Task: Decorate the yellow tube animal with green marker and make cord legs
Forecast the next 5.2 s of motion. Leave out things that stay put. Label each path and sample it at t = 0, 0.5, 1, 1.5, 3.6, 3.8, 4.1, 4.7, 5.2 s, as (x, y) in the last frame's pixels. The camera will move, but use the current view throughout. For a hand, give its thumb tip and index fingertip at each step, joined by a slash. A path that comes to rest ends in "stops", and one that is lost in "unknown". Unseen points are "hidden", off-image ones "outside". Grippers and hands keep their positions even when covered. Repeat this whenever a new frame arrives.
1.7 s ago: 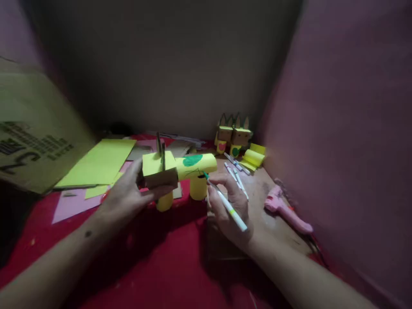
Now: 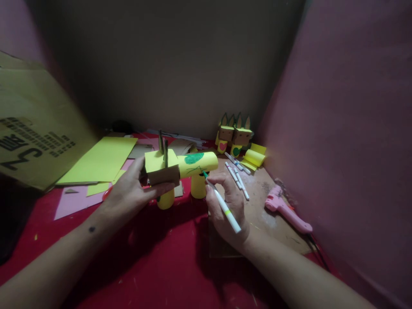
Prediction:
white marker with green tip: (223, 203) (216, 207) (209, 209) (212, 208) hidden (223, 204) (221, 203) stops
right hand: (210, 188)/(208, 184) (203, 190)/(201, 188) (197, 192)/(194, 189) (198, 193)/(195, 187) unknown

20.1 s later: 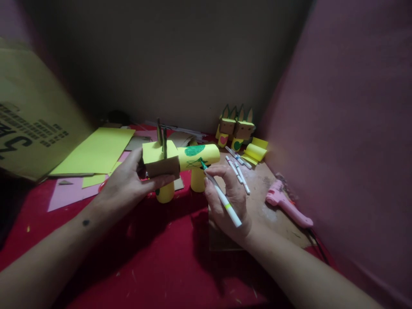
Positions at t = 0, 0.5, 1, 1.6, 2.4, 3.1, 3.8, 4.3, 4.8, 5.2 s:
white marker with green tip: (221, 196) (220, 194) (222, 195) (219, 197) (217, 198) (212, 198) (212, 198) (210, 198) (214, 198) (214, 199)
right hand: (210, 182)/(207, 176) (208, 181)/(205, 175) (209, 181)/(207, 175) (207, 183)/(204, 177) (205, 184)/(202, 179) (201, 184)/(198, 179) stops

